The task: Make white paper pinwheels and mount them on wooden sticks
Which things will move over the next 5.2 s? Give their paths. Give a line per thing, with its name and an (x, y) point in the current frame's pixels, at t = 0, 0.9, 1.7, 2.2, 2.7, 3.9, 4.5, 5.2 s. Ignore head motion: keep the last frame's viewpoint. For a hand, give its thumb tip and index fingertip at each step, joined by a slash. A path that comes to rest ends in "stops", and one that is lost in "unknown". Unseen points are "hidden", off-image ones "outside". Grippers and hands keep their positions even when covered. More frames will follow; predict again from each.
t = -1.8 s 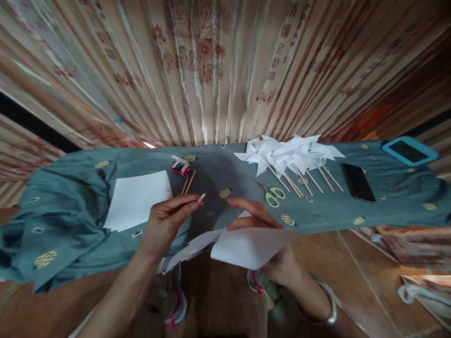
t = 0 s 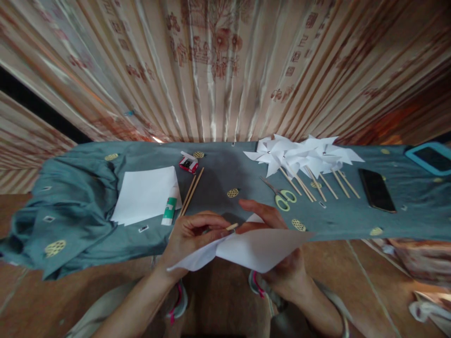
right hand: (245, 245)/(237, 227) (253, 250)/(238, 234) (258, 247)/(241, 231) (254, 254)/(241, 235) unknown

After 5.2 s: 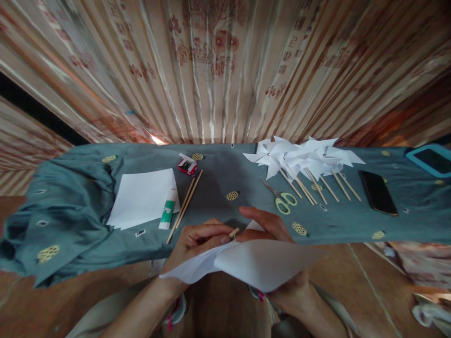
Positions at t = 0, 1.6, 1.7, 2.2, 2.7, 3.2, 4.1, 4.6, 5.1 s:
right hand: (242, 258)/(239, 240) (247, 268)/(239, 241) (252, 263)/(240, 241) (249, 264)/(241, 243) (251, 264)/(242, 245) (253, 258)/(242, 241) (248, 263)/(243, 242) (254, 260)/(243, 241) (246, 260)/(242, 241)

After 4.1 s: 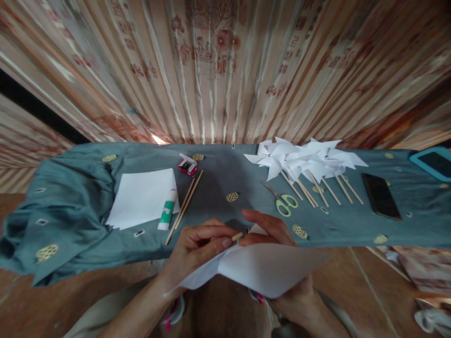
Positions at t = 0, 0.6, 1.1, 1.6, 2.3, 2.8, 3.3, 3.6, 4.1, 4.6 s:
white paper pinwheel: (243, 263) (243, 263) (243, 262) (234, 243) (226, 229) (226, 230) (223, 232) (220, 237) (220, 244) (217, 234)
wooden stick: (236, 238) (236, 238) (236, 238) (231, 231) hidden hidden hidden (188, 304) (191, 326) (200, 309)
left hand: (238, 241)/(242, 239) (239, 241)/(243, 241) (236, 243)/(240, 239) (233, 242)/(233, 233) (234, 234)/(230, 233) (234, 239)/(230, 235) (233, 245)/(226, 238) (232, 252)/(225, 242) (226, 270)/(223, 263) (220, 265)/(219, 264)
right hand: (247, 267)/(243, 245) (253, 264)/(243, 244) (246, 264)/(242, 244) (240, 239)/(233, 230) (234, 228)/(230, 220) (232, 230)/(231, 223) (229, 231)/(229, 223) (224, 237)/(224, 227) (224, 245)/(225, 236) (221, 231)/(221, 227)

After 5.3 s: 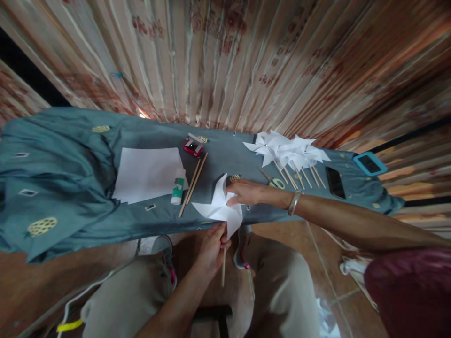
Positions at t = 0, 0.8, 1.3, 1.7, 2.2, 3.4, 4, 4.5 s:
white paper pinwheel: (223, 207) (226, 208) (225, 207) (225, 208) (223, 204) (242, 150) (229, 152) (241, 147)
wooden stick: (225, 255) (222, 253) (218, 248) (217, 246) (217, 244) (231, 192) (230, 187) (238, 180)
left hand: (233, 224)/(227, 228) (231, 222)/(224, 232) (229, 220)/(225, 231) (228, 219)/(225, 230) (228, 219)/(223, 230) (244, 173)/(233, 168) (235, 171)/(228, 169) (240, 179)/(235, 173)
right hand: (228, 205)/(230, 203) (229, 205)/(230, 207) (228, 205)/(230, 208) (229, 205)/(229, 208) (228, 203)/(231, 206) (288, 143)/(279, 142) (234, 182)/(226, 178) (236, 179)/(231, 178)

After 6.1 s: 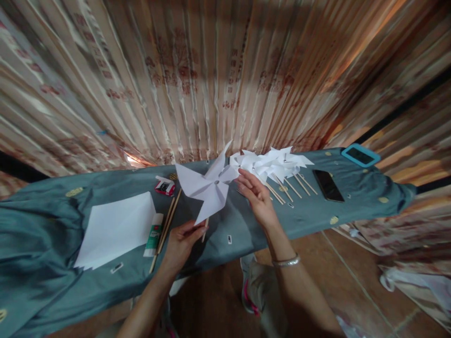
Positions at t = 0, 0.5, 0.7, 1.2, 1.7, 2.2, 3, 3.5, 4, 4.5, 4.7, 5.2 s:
white paper pinwheel: (214, 183) (202, 176) (208, 180) (207, 180) (212, 182) (213, 180) (201, 172) (203, 163) (239, 155) (239, 163) (241, 165) (242, 165)
wooden stick: (207, 223) (202, 219) (203, 213) (203, 214) (206, 216) (206, 220) (203, 210) (209, 197) (252, 182) (255, 184) (256, 185) (255, 188)
left hand: (208, 228)/(207, 223) (204, 224)/(202, 221) (203, 225)/(202, 222) (203, 226)/(202, 223) (205, 227)/(204, 223) (206, 227)/(205, 223) (205, 221)/(202, 216) (212, 214)/(210, 208) (209, 218)/(205, 209) (201, 221)/(200, 213) (200, 223)/(200, 215) (194, 226)/(194, 218)
right hand: (238, 185)/(237, 172) (217, 205)/(212, 210) (223, 210)/(217, 215) (225, 200)/(220, 185) (233, 195)/(227, 188) (252, 185)/(247, 180) (200, 241)/(204, 244) (210, 222)/(207, 225) (259, 198)/(259, 203) (263, 194)/(266, 199) stops

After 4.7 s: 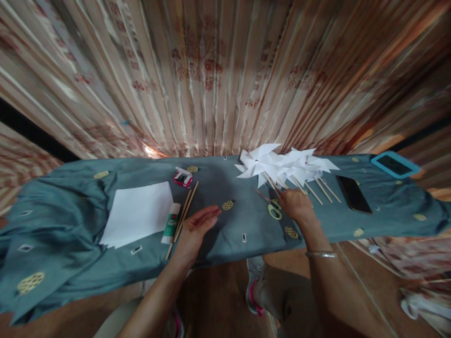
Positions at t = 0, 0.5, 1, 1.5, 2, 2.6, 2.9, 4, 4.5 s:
square white paper sheet: (138, 213) (138, 213) (138, 213) (138, 213) (131, 212) (127, 217) (188, 198) (231, 225) (227, 224)
left hand: (219, 217)/(217, 208) (213, 219)/(212, 211) (157, 218)/(158, 212) (151, 227)/(155, 219) (152, 231)/(156, 226) (131, 222)/(136, 221) (185, 226)/(192, 227) (219, 228)/(212, 209) (224, 250)/(228, 239)
right hand: (281, 196)/(282, 201) (280, 195)/(282, 198) (229, 214)/(224, 212) (207, 225)/(203, 225) (198, 226)/(193, 219) (198, 225)/(192, 220) (214, 206)/(215, 194) (246, 204)/(245, 197) (255, 234)/(243, 210)

